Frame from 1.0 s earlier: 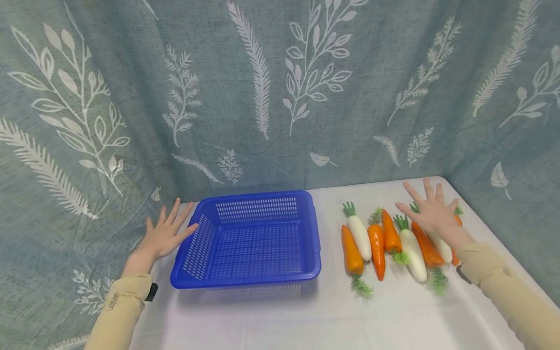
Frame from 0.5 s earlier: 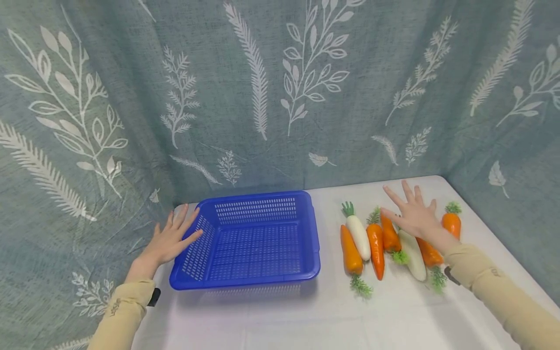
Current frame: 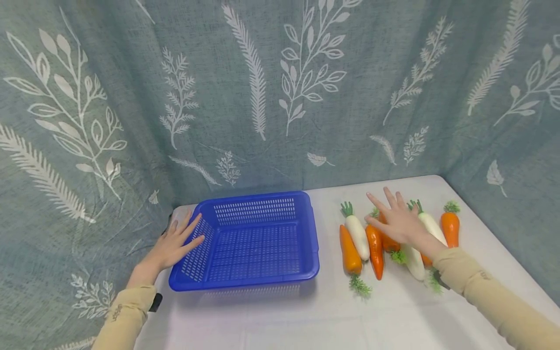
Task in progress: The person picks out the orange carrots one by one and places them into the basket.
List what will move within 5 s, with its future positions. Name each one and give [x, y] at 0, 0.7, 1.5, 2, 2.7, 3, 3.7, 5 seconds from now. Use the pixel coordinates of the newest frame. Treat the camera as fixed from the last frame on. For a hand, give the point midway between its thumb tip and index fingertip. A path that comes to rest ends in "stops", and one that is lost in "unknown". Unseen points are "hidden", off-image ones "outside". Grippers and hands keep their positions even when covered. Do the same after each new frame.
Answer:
orange carrot with green top: [350, 253] [350, 253] [350, 253] [348, 252] [343, 252] [343, 253] [343, 252] [342, 244]
right hand: [353, 204] [330, 216] [326, 221] [324, 229] [322, 242] [321, 241] [321, 242] [321, 230]

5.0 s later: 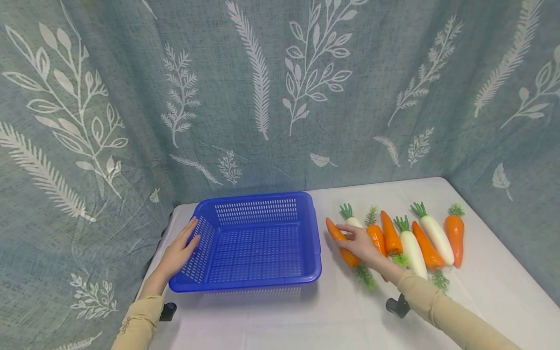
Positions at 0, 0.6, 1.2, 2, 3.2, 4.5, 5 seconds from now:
orange carrot with green top: [344, 246] [344, 231] [344, 224] [324, 226] [278, 230] [248, 253] [247, 267]
right hand: [323, 232] [324, 217] [324, 210] [304, 211] [263, 214] [228, 242] [229, 265]

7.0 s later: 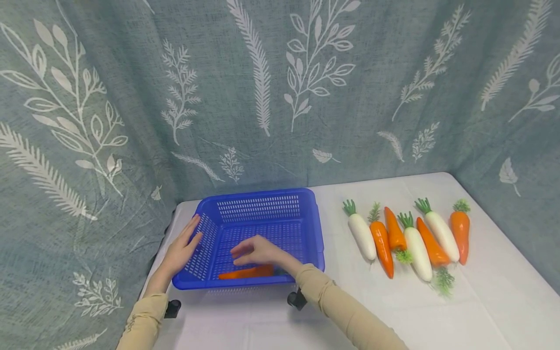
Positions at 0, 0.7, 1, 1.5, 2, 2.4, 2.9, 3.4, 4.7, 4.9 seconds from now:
right hand: [224, 257] [224, 255] [224, 253] [230, 255] [236, 253] [247, 250] [263, 244] [278, 236] [345, 212] [355, 211]

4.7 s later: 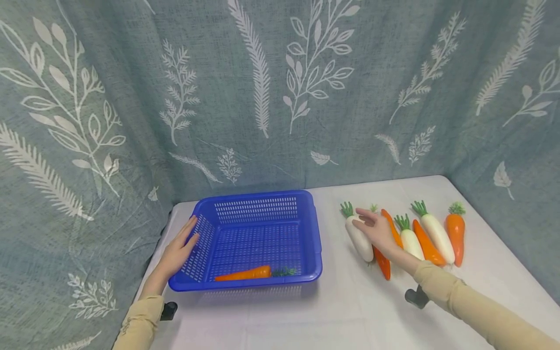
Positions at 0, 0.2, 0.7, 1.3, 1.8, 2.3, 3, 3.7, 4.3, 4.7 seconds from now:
orange carrot with green top: [380, 253] [380, 253] [380, 253] [377, 247] [375, 246] [374, 247] [374, 246] [374, 248] [373, 245] [371, 242]
right hand: [342, 214] [352, 213] [359, 218] [357, 222] [355, 223] [353, 224] [353, 224] [355, 224] [355, 220] [352, 217]

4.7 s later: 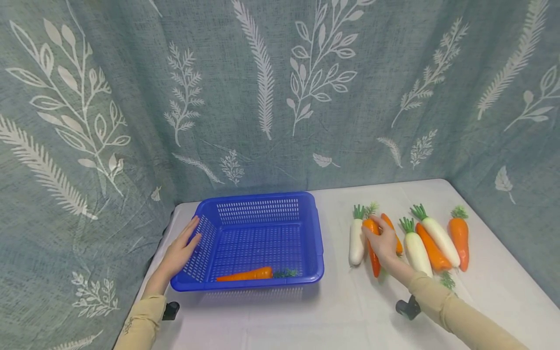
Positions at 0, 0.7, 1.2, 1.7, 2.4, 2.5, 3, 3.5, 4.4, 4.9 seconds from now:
orange carrot with green top: [373, 244] [373, 233] [373, 228] [374, 227] [359, 228] [356, 228] [340, 228] [320, 229] [294, 237] [284, 240]
right hand: [354, 219] [355, 207] [356, 202] [356, 203] [341, 202] [337, 202] [321, 201] [302, 202] [278, 211] [269, 216]

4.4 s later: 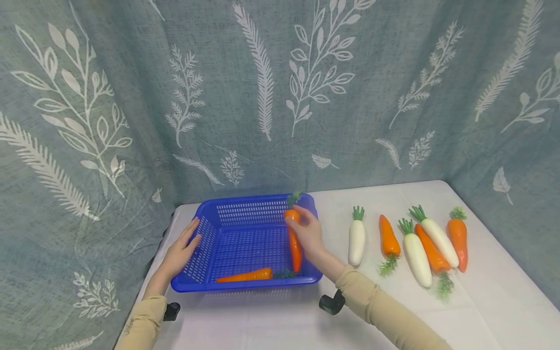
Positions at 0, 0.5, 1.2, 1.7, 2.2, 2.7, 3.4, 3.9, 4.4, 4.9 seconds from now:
orange carrot with green top: [294, 237] [284, 241] [279, 245] [275, 250] [271, 258] stops
right hand: [278, 212] [269, 216] [260, 224] [255, 235] [249, 248] [250, 254] [249, 252] [248, 249] stops

